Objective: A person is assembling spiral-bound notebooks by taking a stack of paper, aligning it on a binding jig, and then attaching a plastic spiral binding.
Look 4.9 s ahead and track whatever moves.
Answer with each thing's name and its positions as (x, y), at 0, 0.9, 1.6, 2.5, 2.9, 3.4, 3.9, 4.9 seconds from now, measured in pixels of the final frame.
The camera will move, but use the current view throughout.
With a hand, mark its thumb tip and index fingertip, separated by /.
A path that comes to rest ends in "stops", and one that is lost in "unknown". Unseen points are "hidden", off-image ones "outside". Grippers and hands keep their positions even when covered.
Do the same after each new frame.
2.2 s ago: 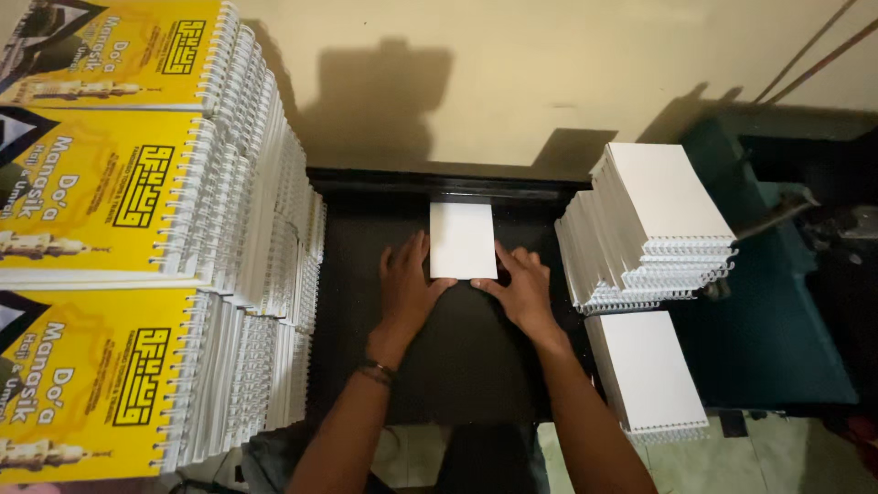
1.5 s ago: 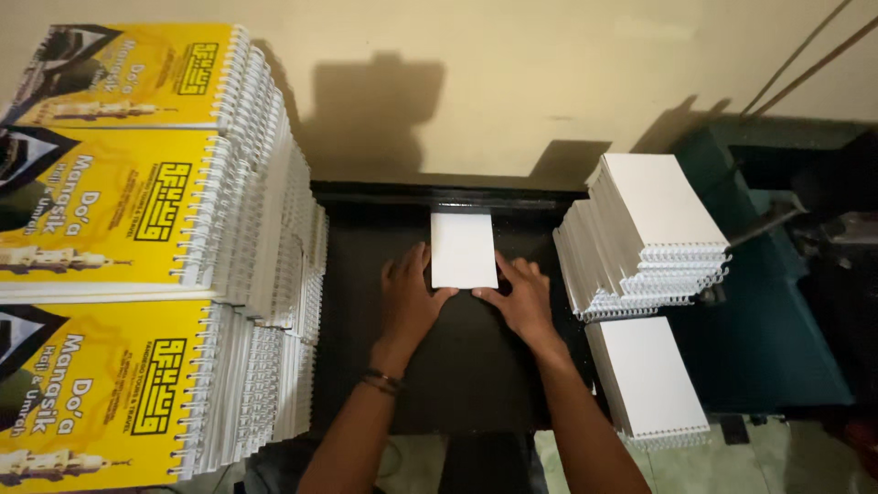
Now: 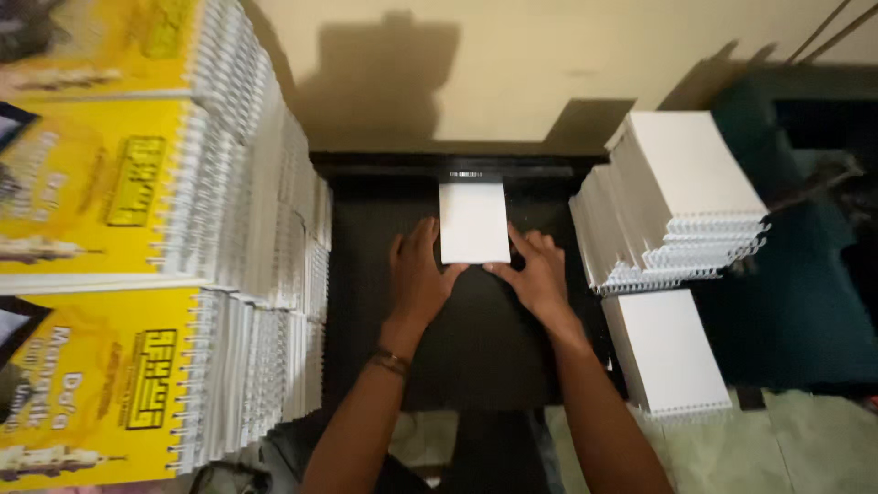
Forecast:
spiral notebook with yellow cover: (473, 221) (465, 294) (480, 339) (453, 325) (449, 329) (465, 339) (462, 326) (296, 384)
left hand: (466, 264)/(434, 222) (440, 288)/(413, 270) (447, 340)/(452, 317) (436, 371)/(422, 342) (422, 371)/(418, 340) (441, 367)/(420, 321) (428, 354)/(418, 327) outside
right hand: (487, 266)/(507, 224) (502, 292)/(511, 277) (492, 355)/(495, 330) (507, 332)/(513, 303) (507, 334)/(508, 300) (491, 354)/(489, 322) (495, 339)/(492, 318) (426, 438)/(401, 414)

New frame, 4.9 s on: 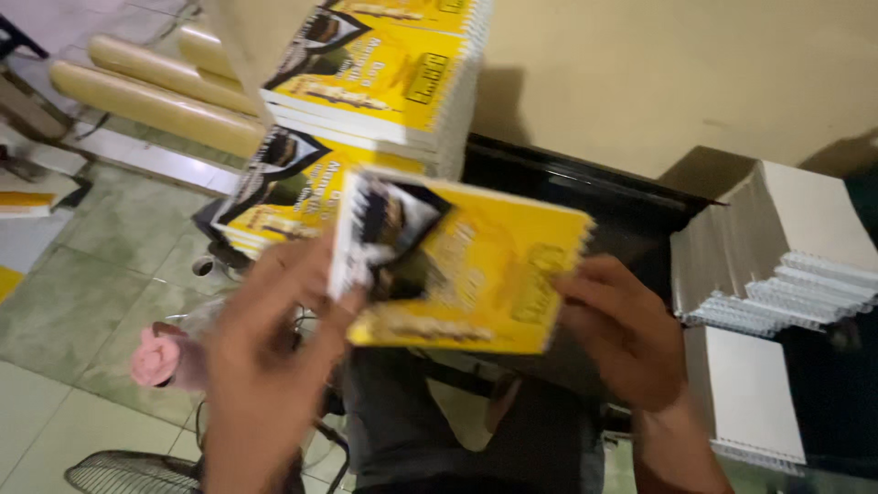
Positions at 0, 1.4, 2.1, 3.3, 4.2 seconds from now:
spiral notebook with yellow cover: (461, 263) (327, 198) (319, 217) stops
spiral notebook with yellow cover: (752, 394) (752, 394) (752, 394) (771, 384) (578, 300)
left hand: (358, 292)/(350, 237) (252, 229)/(215, 186) (531, 352)/(543, 339) (573, 357)/(588, 353) (571, 302)/(568, 266)
right hand: (568, 316)/(561, 287) (398, 284)/(440, 203) (757, 461)/(769, 444) (835, 390)/(844, 387) (605, 303)/(603, 285)

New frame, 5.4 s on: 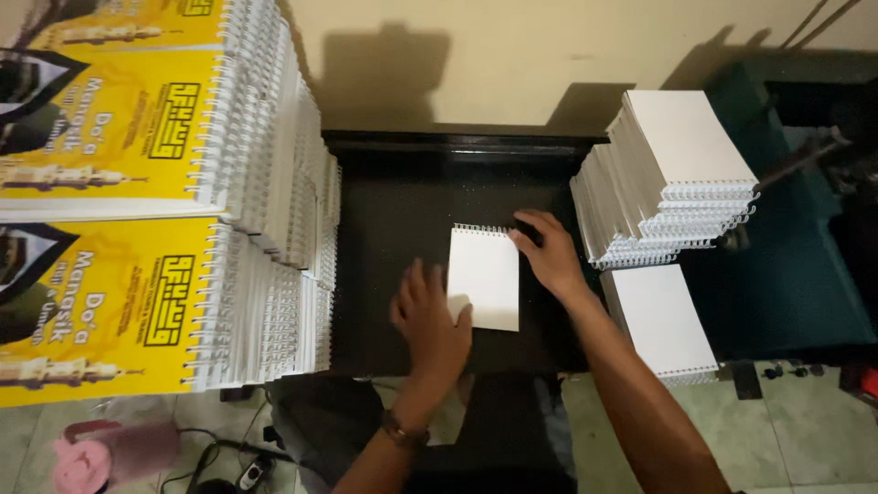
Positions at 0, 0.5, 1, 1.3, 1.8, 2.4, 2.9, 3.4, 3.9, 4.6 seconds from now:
spiral notebook with yellow cover: (484, 277) (483, 273) (484, 210) (484, 193) (484, 194) (485, 194) (485, 191) (486, 194) (486, 194) (483, 274)
left hand: (469, 307)/(437, 269) (461, 301)/(420, 263) (475, 255)/(444, 206) (478, 233)/(445, 189) (477, 234)/(447, 191) (479, 232)/(447, 191) (480, 232)/(447, 191) (478, 232)/(448, 191) (479, 234)/(448, 194) (471, 249)/(448, 234)
right hand: (511, 231)/(515, 213) (524, 298)/(541, 271) (491, 260)/(517, 221) (494, 239)/(516, 197) (493, 238)/(517, 200) (494, 235)/(517, 198) (495, 237)/(518, 197) (495, 237)/(517, 200) (494, 237)/(518, 198) (501, 257)/(515, 238)

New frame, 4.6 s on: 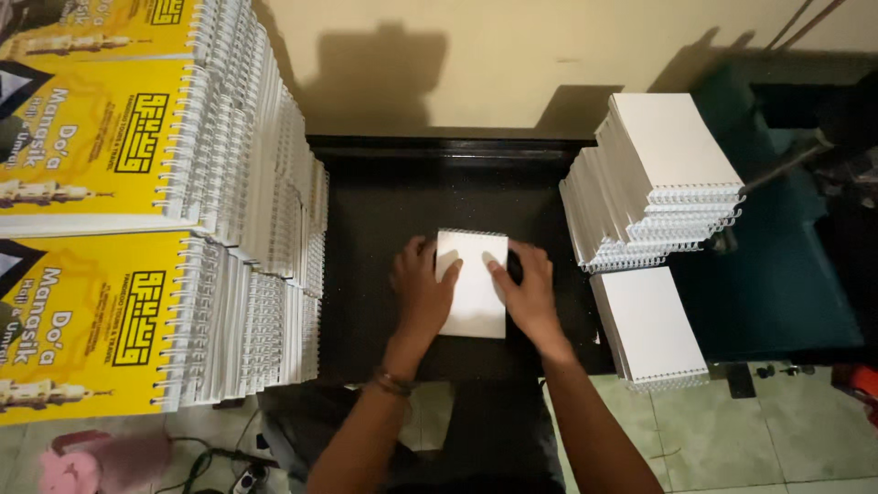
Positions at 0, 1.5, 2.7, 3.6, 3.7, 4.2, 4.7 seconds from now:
spiral notebook with yellow cover: (472, 283) (457, 311) (463, 304) (415, 362) (338, 366) (75, 285) (83, 302)
left hand: (460, 258)/(437, 242) (456, 349)/(446, 334) (440, 324)/(419, 309) outside/(217, 446) outside outside outside
right hand: (490, 265)/(505, 245) (469, 327)/(504, 272) (492, 310)/(493, 293) (500, 355)/(501, 337) (462, 346)/(433, 328) (158, 362)/(83, 315) (130, 475)/(120, 328)

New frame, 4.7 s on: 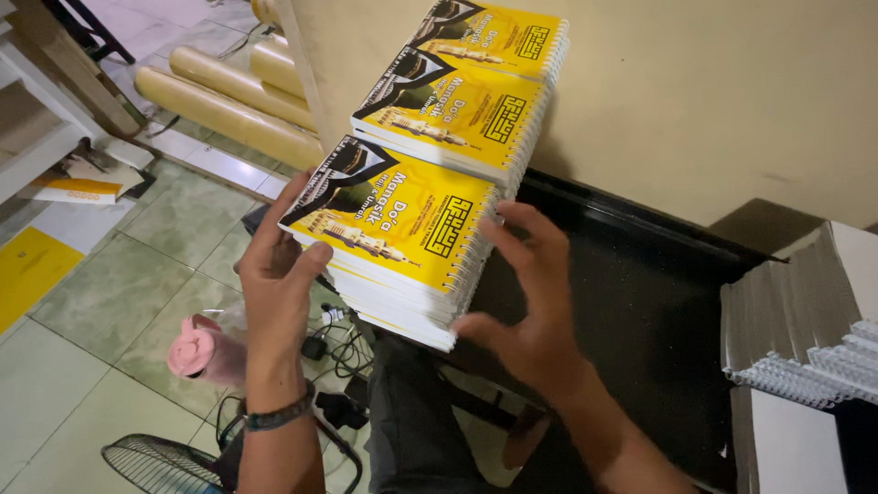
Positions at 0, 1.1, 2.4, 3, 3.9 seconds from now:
spiral notebook with yellow cover: (392, 213) (371, 232) stops
spiral notebook with white pages outward: (798, 446) (798, 446) (767, 398) (622, 368) (624, 357)
left hand: (330, 244)/(301, 181) (463, 398)/(467, 391) (601, 367)/(612, 349) (633, 364)/(631, 327) (599, 368)/(588, 340)
right hand: (455, 323)/(485, 229) (644, 415)/(649, 388) (795, 451)/(794, 426) (655, 376)/(650, 336) (662, 312)/(658, 304)

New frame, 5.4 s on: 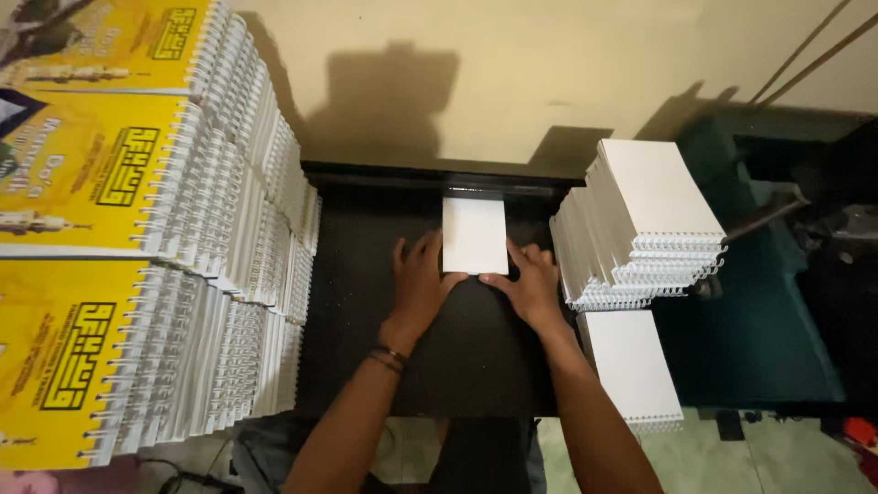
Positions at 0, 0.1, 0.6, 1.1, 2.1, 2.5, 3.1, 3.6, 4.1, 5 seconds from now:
spiral notebook with white pages outward: (475, 235) (475, 236) (474, 237) (475, 236) (476, 236) (477, 236) (473, 249) (466, 341) (470, 346) (438, 342)
left hand: (467, 273)/(441, 226) (467, 274)/(438, 229) (465, 275)/(440, 231) (466, 273)/(440, 233) (469, 272)/(445, 229) (468, 275)/(444, 234) (465, 280)/(428, 240) (439, 319)/(423, 292) (470, 411)/(438, 343) (436, 381)/(433, 353)
right hand: (482, 277)/(506, 240) (481, 277)/(506, 241) (481, 279)/(506, 241) (482, 279)/(506, 243) (484, 279)/(506, 241) (483, 276)/(509, 242) (482, 294)/(505, 260) (498, 342)/(512, 315) (486, 363)/(480, 342) (459, 366)/(480, 306)

